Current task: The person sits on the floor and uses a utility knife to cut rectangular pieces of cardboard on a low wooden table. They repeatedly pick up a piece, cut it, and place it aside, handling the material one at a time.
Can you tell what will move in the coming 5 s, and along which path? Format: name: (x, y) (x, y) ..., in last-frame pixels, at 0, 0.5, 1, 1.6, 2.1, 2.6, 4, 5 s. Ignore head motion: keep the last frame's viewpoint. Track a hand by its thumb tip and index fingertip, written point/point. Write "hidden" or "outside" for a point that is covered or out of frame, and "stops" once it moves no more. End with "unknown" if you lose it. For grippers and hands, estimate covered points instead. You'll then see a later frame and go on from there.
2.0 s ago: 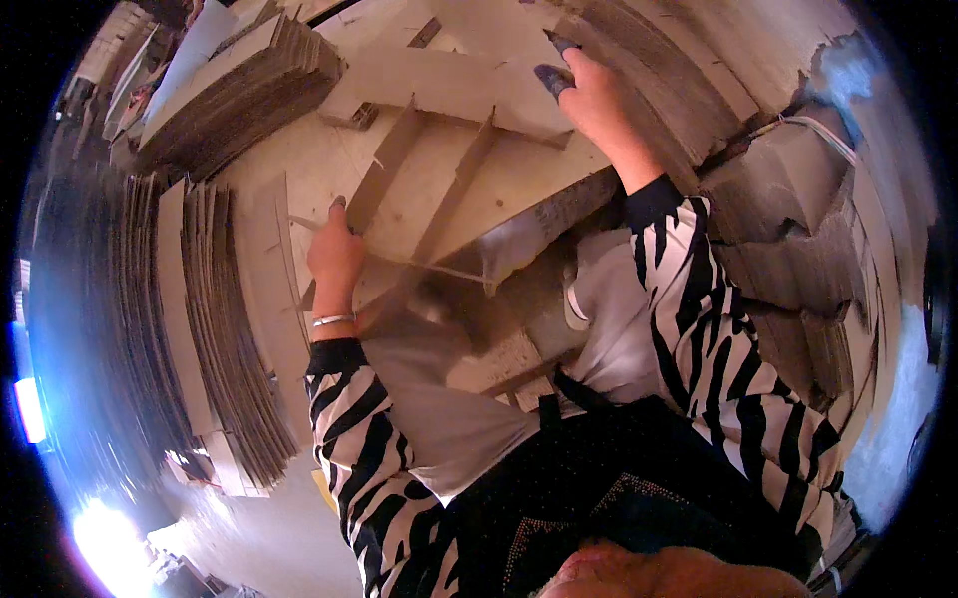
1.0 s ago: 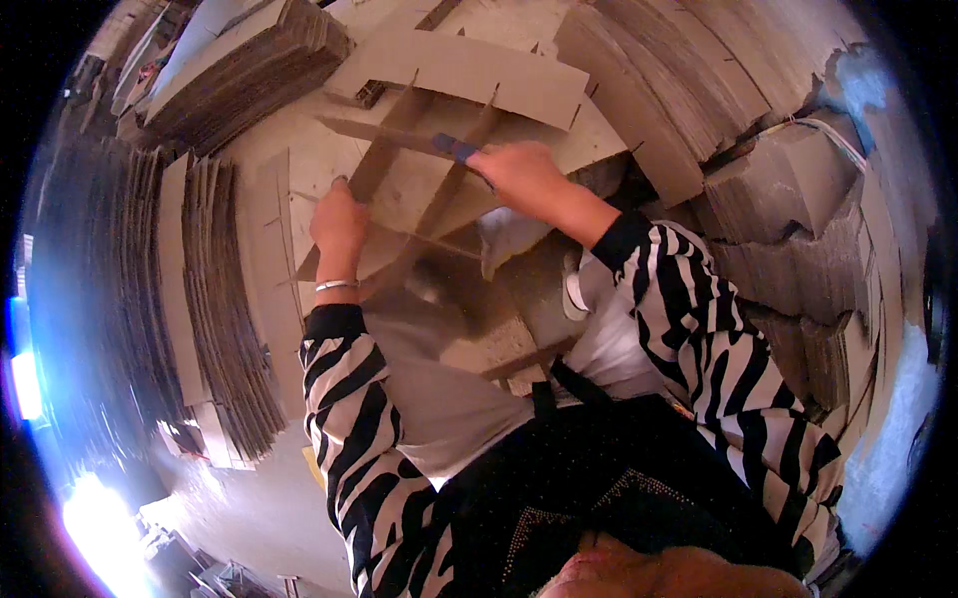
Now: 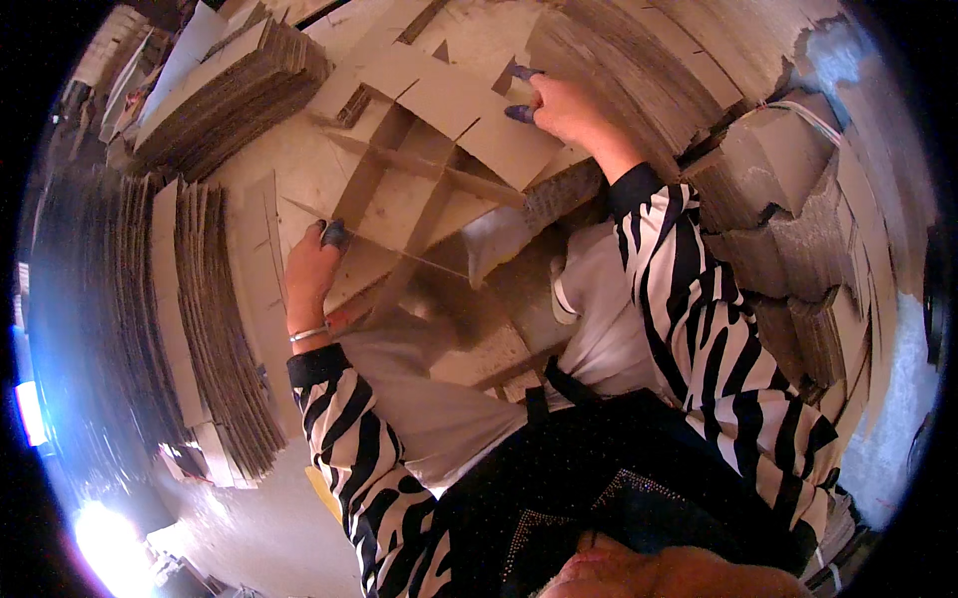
cardboard divider grid: (404, 191) (404, 187) (461, 157) (106, 362) (134, 302) (158, 311) stops
short slotted cardboard strip: (461, 108) (475, 57) (489, 101) (458, 70) (414, 122) (400, 135) (374, 141) (356, 192)
long slotted cardboard strip: hidden hidden hidden hidden (265, 295) (298, 252) (446, 210) (422, 237)
long slotted cardboard strip: hidden hidden hidden hidden hidden (237, 266) (237, 266) (343, 256)
left hand: (336, 230)/(324, 224) (324, 235)/(310, 225) (479, 220)/(457, 180) (126, 370)/(109, 323) (209, 344)/(191, 331) (324, 265)/(293, 257) (412, 277)/(390, 244) (341, 231)/(341, 233)
right hand: (532, 106)/(537, 94) (551, 77)/(550, 64) (514, 85)/(516, 73) (517, 87)/(517, 75) (518, 134)/(502, 116) (519, 157)/(501, 144) (485, 158)/(459, 145) (455, 199)/(440, 196)

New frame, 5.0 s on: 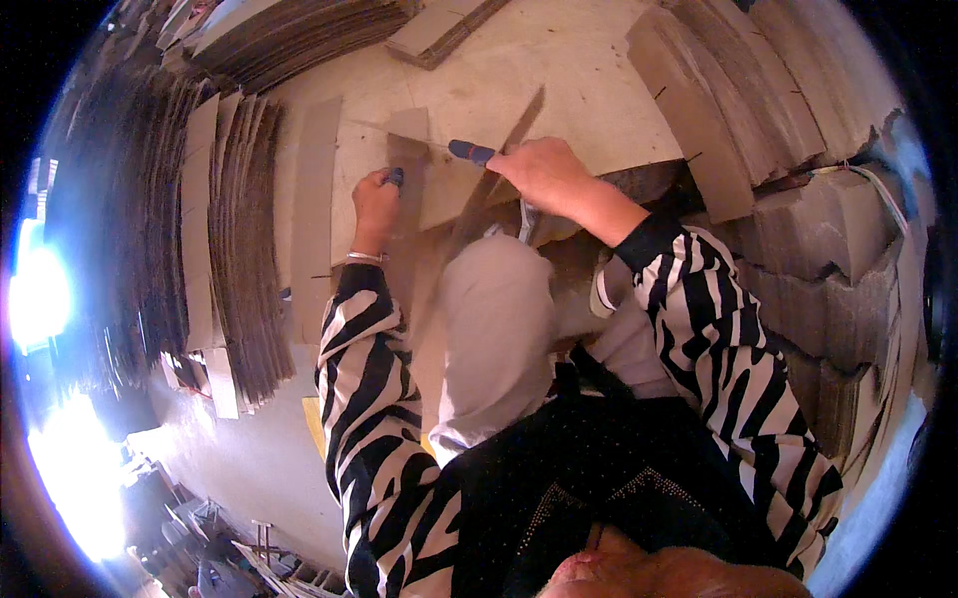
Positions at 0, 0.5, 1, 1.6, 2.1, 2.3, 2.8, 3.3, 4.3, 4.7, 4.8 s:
short slotted cardboard strip: (427, 144) (401, 143) (399, 138) (422, 130) (434, 127) (448, 125) (484, 94) (464, 102) (471, 104) (472, 98) (468, 95)
long slotted cardboard strip: (476, 202) (454, 206) (459, 199) (474, 192) (486, 190) (493, 186) (496, 185) (487, 186) (465, 235) (452, 232) (444, 186)
long slotted cardboard strip: (404, 202) (397, 207) (396, 190) (413, 172) (430, 166) (432, 162) (422, 156) (396, 173) hidden hidden hidden
left hand: (395, 177)/(394, 179) (400, 171)/(403, 166) (396, 162)/(395, 160) (415, 153)/(412, 150) (422, 155)/(420, 151) (425, 142)/(425, 136) (317, 218)/(325, 202) (412, 186)/(404, 176) (352, 358)/(355, 363) (323, 280)/(324, 274) (303, 229)/(306, 217)
right hand: (517, 173)/(503, 167) (513, 166)/(494, 158) (505, 168)/(487, 160) (528, 165)/(501, 151) (532, 165)/(511, 153) (534, 165)/(519, 154) (567, 137)/(546, 116) (553, 133)/(533, 120) (566, 136)/(541, 117) stops

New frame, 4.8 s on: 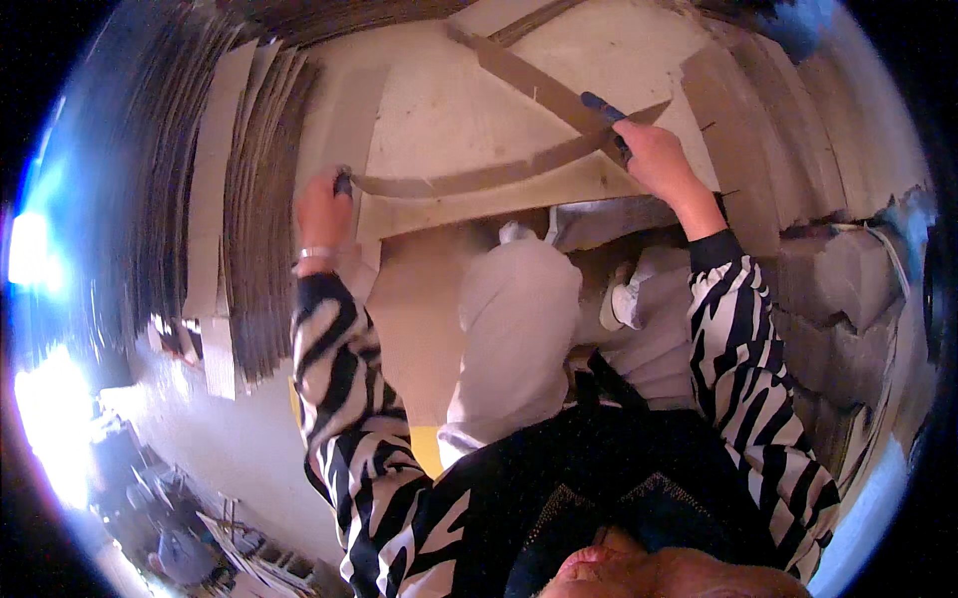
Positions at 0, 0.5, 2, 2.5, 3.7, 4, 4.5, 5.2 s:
short slotted cardboard strip: (542, 87) (561, 92) (513, 99) (600, 96) (637, 84) (638, 83) (604, 77) (555, 96)
long slotted cardboard strip: (501, 173) (560, 186) (586, 180) (617, 173) (626, 140) (629, 152) (610, 180) (601, 187)
long slotted cardboard strip: (352, 142) (352, 142) (506, 133) (552, 137) (583, 71) (561, 95) (513, 134) (518, 130)
small stack of long cardboard strips: (506, 15) (506, 15) (506, 15) (506, 15) (516, 11) (404, 124) (323, 184) (347, 211)
short slotted cardboard strip: hidden hidden hidden hidden hidden hidden (745, 147) (679, 106)
left hand: (337, 194)/(341, 182) (387, 262)/(399, 250) (465, 141)/(471, 131) (471, 115)/(475, 124) (401, 47)/(410, 46) (316, 229)/(310, 217) (305, 309)/(296, 296) (394, 222)/(370, 203)
right hand: (634, 149)/(616, 127) (641, 155)/(628, 136) (598, 160)/(575, 139) (654, 152)/(643, 134) (675, 167)/(668, 141) (678, 157)/(669, 132) (662, 133)/(650, 110) (695, 152)/(713, 131)

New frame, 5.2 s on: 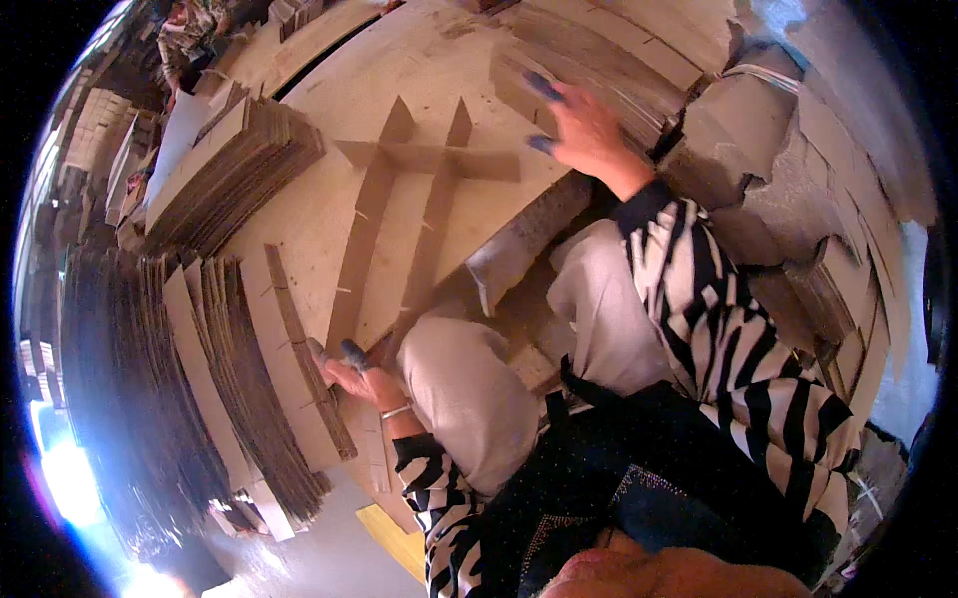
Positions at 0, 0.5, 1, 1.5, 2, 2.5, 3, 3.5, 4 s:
short slotted cardboard strip: (427, 158) (427, 158) (456, 128) (450, 123) (469, 106) (468, 119) (453, 128) stops
long slotted cardboard strip: (430, 239) (430, 239) (415, 286) (428, 231) (465, 196) (460, 211) (434, 258) (437, 235) (441, 230)
long slotted cardboard strip: (367, 224) (367, 224) (378, 232) (367, 210) (392, 196) (401, 177) (375, 222) (378, 207) (382, 203)
short slotted cardboard strip: (531, 93) (547, 75) (377, 236) (380, 243) (407, 234) (424, 249) (421, 274) stops
short slotted cardboard strip: hidden hidden (580, 136) (580, 136) (580, 136) (592, 94) (373, 196) (368, 187) (376, 192)
left hand: (355, 331)/(334, 323) (337, 294)/(323, 282) (362, 278)/(357, 270) (377, 256)/(372, 249) (439, 270)/(438, 264) (387, 230)/(371, 218) (377, 245)/(369, 233) stops
right hand: (577, 122)/(580, 91) (623, 123)/(612, 105) (449, 232)/(436, 217) (468, 256)/(446, 247) (503, 251)/(483, 242) (664, 145)/(651, 123) (461, 184)/(448, 157) (490, 184)/(468, 169) (489, 205)/(474, 195)

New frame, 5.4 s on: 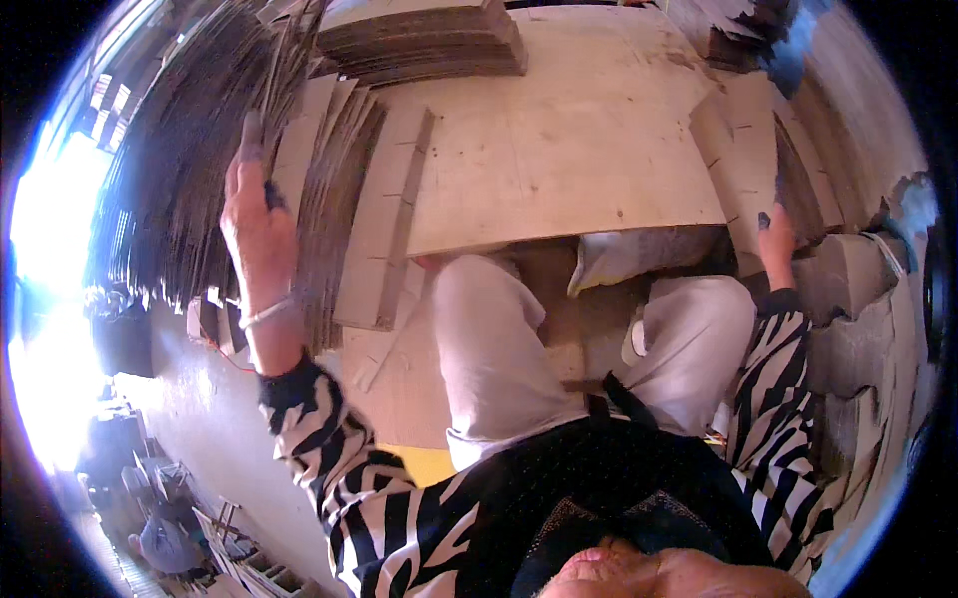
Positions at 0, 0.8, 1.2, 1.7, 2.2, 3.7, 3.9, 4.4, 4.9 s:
small stack of long cardboard strips: (383, 214) (380, 188) (413, 195) stops
short slotted cardboard strip: (753, 149) (627, 126) (702, 127) (562, 131) (564, 141) (495, 168) (504, 157) (476, 157) (512, 162)
long slotted cardboard strip: hidden hidden (398, 176) (406, 173) (450, 214) (504, 246) (525, 232) (513, 228) (530, 227)
long slotted cardboard strip: hidden hidden hidden hidden hidden (416, 209) (473, 221) (446, 205) (470, 193)
left hand: (288, 198)/(281, 140) (398, 200)/(380, 182) (405, 197)/(397, 188) (419, 197)/(410, 186) (462, 255)/(459, 227) (440, 246)/(417, 227) (477, 266)/(465, 244) (426, 209)/(432, 205) (448, 194)/(461, 186)
right hand: (768, 223)/(773, 204) (679, 170)/(685, 161) (735, 176)/(732, 155) (621, 186)/(615, 176) (621, 207)/(613, 189) (576, 208)/(565, 194) (595, 206)/(584, 193) (580, 203)/(564, 193) (603, 204)/(587, 193)

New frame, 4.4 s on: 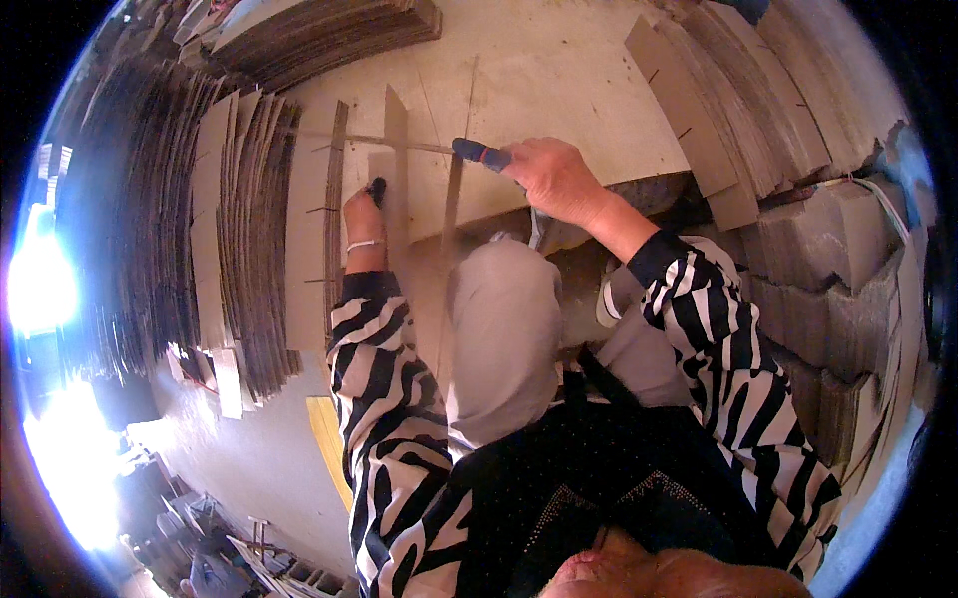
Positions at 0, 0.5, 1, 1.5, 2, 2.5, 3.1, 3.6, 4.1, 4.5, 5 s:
short slotted cardboard strip: (397, 142) (443, 135) (524, 107) (522, 69) (531, 70) (531, 60) (536, 54) (530, 75) (507, 58) (487, 44) (633, 102)
long slotted cardboard strip: (452, 209) (474, 202) (486, 183) (480, 149) (442, 208) (449, 198) (497, 151) (498, 150) (488, 172) (486, 183) (496, 177)
long slotted cardboard strip: (389, 187) (410, 172) (443, 163) (446, 124) (399, 175) (397, 152) (438, 111) (443, 105) (427, 132) (421, 139) (438, 126)
short slotted cardboard strip: hidden (701, 102) (701, 102) (693, 54) (442, 157) (419, 147) (461, 174) (456, 211) (457, 215) (444, 214) (465, 196)
short slotted cardboard strip: hidden hidden hidden hidden hidden hidden (705, 108) (684, 51) (539, 14) (460, 76) (472, 90)
left hand: (369, 194)/(376, 188) (387, 176)/(401, 164) (347, 264)/(352, 244) (398, 206)/(400, 199) (374, 199)/(366, 195) (389, 180)/(381, 168) (402, 174)/(399, 159) (396, 152)/(393, 144) (390, 166)/(391, 153) (397, 164)/(396, 154) (411, 154)/(408, 147)
right hand: (522, 172)/(501, 164) (553, 167)/(533, 157) (630, 132)/(637, 112) (709, 115)/(709, 95) (514, 174)/(513, 151) (505, 163)/(483, 145) (623, 137)/(626, 115) (724, 115)/(723, 98) (573, 53)/(587, 38) (553, 107)/(533, 83) (556, 141)/(544, 126)

